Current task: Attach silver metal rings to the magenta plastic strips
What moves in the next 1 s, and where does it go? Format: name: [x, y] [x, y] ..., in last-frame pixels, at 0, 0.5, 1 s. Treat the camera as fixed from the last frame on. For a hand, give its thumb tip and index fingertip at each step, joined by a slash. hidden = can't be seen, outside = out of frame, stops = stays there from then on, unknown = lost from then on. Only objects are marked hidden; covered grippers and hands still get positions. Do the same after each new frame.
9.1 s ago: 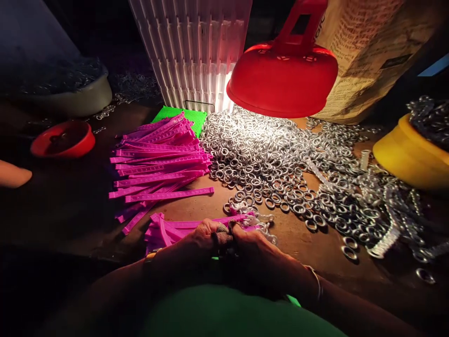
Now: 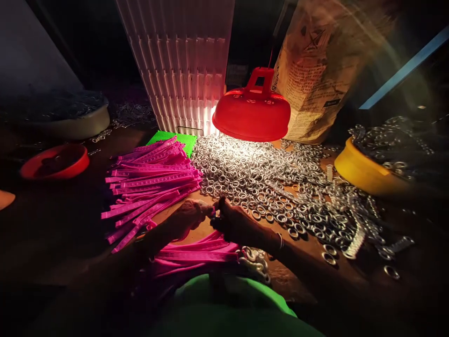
magenta plastic strip: [191, 215] [197, 256] [196, 257]
silver metal ring: [215, 210] [228, 252] hidden
left hand: [216, 208]/[209, 217] [227, 251]/[227, 269] [225, 251]/[219, 269]
right hand: [213, 220]/[213, 215] [222, 265]/[223, 253] [219, 265]/[223, 266]

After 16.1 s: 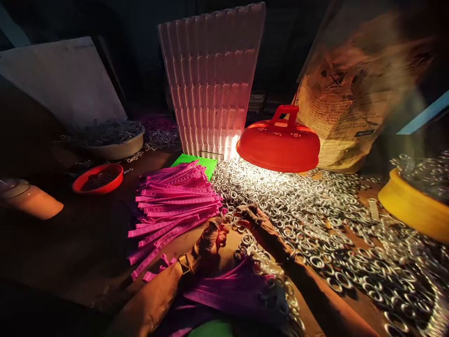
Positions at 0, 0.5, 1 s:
magenta plastic strip: hidden [222, 236] [220, 251]
silver metal ring: [239, 213] [242, 222] [243, 230]
right hand: [244, 211]/[243, 213] [241, 218]/[239, 220] [241, 228]/[243, 229]

